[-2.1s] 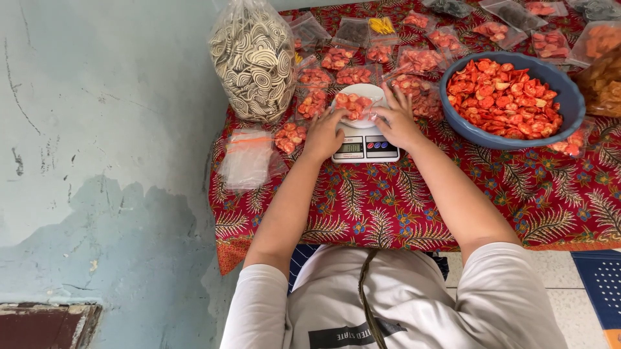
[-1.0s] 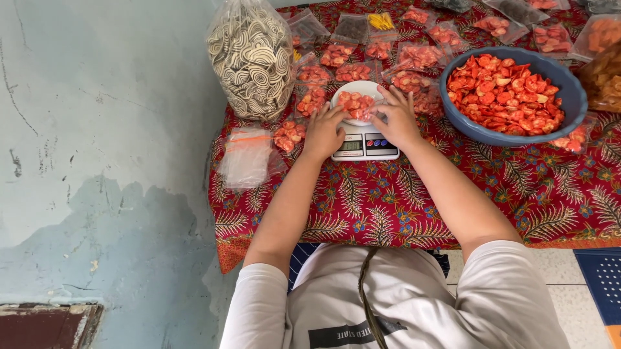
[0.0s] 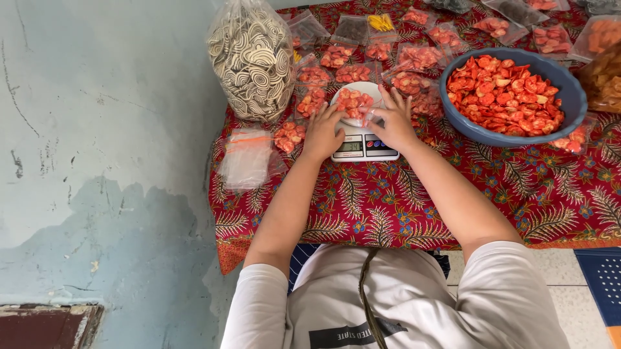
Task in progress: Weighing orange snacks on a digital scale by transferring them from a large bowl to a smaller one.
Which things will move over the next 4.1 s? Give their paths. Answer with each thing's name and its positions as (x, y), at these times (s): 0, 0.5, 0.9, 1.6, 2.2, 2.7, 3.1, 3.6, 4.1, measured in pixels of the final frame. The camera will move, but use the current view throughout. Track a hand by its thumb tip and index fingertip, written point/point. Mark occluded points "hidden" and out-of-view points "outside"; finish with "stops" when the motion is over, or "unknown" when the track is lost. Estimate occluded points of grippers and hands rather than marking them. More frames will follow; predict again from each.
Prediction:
right hand: (366, 125)/(362, 112) (367, 118)/(362, 112) (363, 117)/(361, 112) (369, 114)/(368, 113) (372, 115)/(374, 111) (372, 118)/(375, 108) (375, 118)/(369, 109) (375, 113)/(375, 106) (379, 114)/(376, 107)

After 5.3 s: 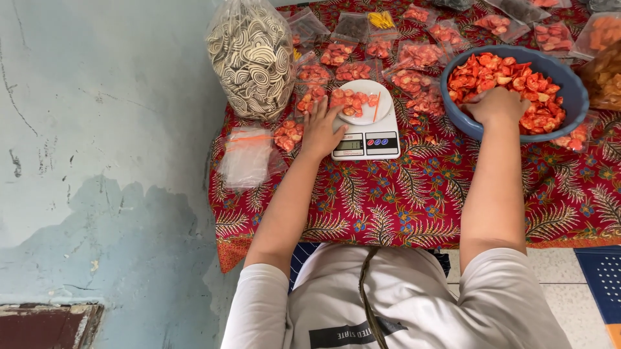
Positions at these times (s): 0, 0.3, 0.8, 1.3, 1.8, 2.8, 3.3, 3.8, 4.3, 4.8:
orange snack chip: hidden hidden hidden (487, 82) (450, 75) (386, 106) (382, 107) hidden hidden hidden
left hand: (346, 126)/(343, 106) (344, 123)/(328, 97) (342, 125)/(326, 93) (343, 126)/(340, 102) (345, 124)/(330, 93) (345, 126)/(335, 95) (345, 126)/(337, 98) (345, 127)/(339, 98) (351, 132)/(354, 116) (344, 124)/(343, 103)
right hand: (459, 103)/(468, 108) (467, 103)/(479, 105) (473, 97)/(480, 103) (483, 80)/(485, 80) (453, 73)/(450, 69) (394, 108)/(394, 101) (394, 111)/(388, 106) (396, 111)/(385, 105) (392, 115)/(381, 107) (428, 89)/(426, 80)

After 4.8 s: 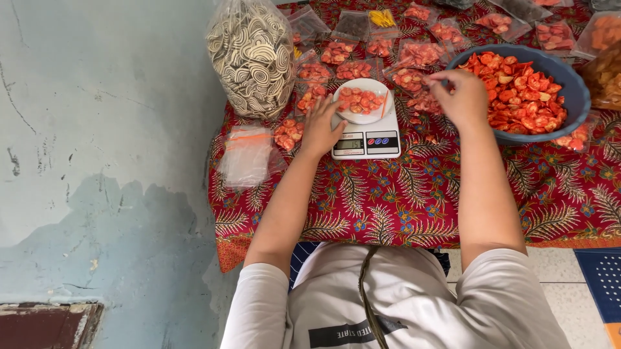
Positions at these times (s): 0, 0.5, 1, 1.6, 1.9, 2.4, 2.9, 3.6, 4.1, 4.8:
orange snack chip: hidden hidden hidden hidden hidden (460, 78) (396, 99) (381, 104) hidden hidden
left hand: (345, 122)/(344, 102) (346, 122)/(341, 99) (346, 122)/(340, 99) (346, 123)/(340, 99) (346, 123)/(340, 99) (346, 124)/(341, 100) (345, 125)/(342, 102) (355, 130)/(358, 113) (363, 136)/(368, 119) (345, 124)/(346, 103)
right hand: (429, 87)/(427, 79) (471, 92)/(484, 98) (472, 104)/(474, 107) (475, 89)/(477, 93) (466, 86)/(478, 89) (462, 80)/(463, 79) (403, 95)/(402, 92) (387, 110)/(386, 104) (380, 116)/(379, 106) (391, 113)/(385, 108)

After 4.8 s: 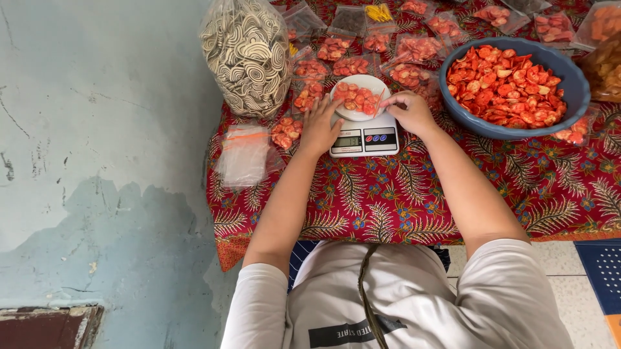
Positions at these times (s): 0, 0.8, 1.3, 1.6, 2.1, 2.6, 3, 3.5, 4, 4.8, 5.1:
orange snack chip: hidden hidden hidden hidden hidden hidden hidden hidden (458, 69) (389, 97) (387, 101)
left hand: (341, 121)/(342, 100) (341, 122)/(329, 87) (342, 125)/(331, 91) (341, 124)/(338, 101) (343, 123)/(335, 93) (344, 124)/(331, 90) (344, 124)/(331, 91) (344, 125)/(331, 92) (345, 125)/(332, 92) (343, 126)/(343, 103) (343, 126)/(344, 104)
right hand: (388, 109)/(382, 104) (394, 103)/(387, 98) (393, 104)/(387, 99) (393, 102)/(389, 98) (400, 97)/(406, 83) (473, 60)/(471, 52) (495, 85)/(496, 85) (475, 98)/(488, 97) (458, 71)/(465, 69) (395, 96)/(394, 90) (395, 98)/(391, 92)

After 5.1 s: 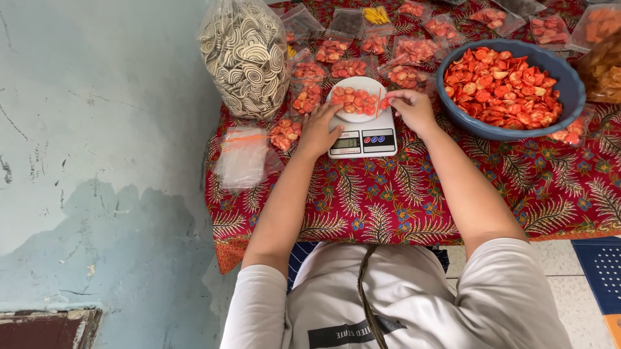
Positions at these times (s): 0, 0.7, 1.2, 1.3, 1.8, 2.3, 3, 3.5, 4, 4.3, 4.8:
left hand: (342, 127)/(342, 106) (340, 128)/(342, 109) (342, 127)/(335, 96) (342, 128)/(335, 96) (342, 128)/(333, 91) (342, 126)/(333, 93) (344, 128)/(332, 94) (347, 131)/(333, 95) (348, 132)/(333, 94) (347, 131)/(333, 94) (347, 132)/(336, 99)
right hand: (392, 100)/(388, 94) (381, 102)/(383, 99) (387, 99)/(388, 94) (388, 99)/(388, 94) (389, 99)/(386, 93) (386, 101)/(384, 97) (387, 95)/(382, 94) (384, 95)/(377, 99) stops

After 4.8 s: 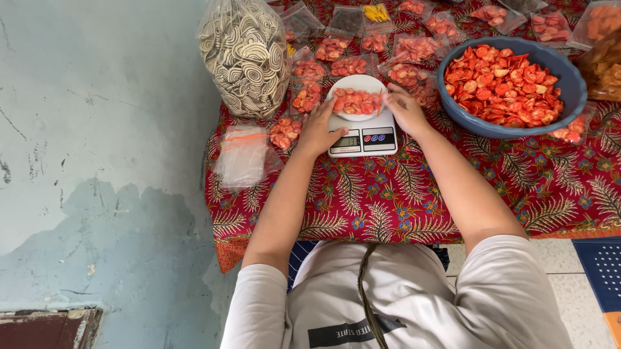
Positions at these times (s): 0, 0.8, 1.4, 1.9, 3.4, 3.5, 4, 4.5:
right hand: (382, 95)/(381, 98) (399, 84)/(388, 95) (395, 85)/(387, 96) (426, 72)/(423, 66) (470, 79)/(478, 70) (471, 75)/(468, 77) (467, 90)/(466, 77) (457, 84)/(461, 87)

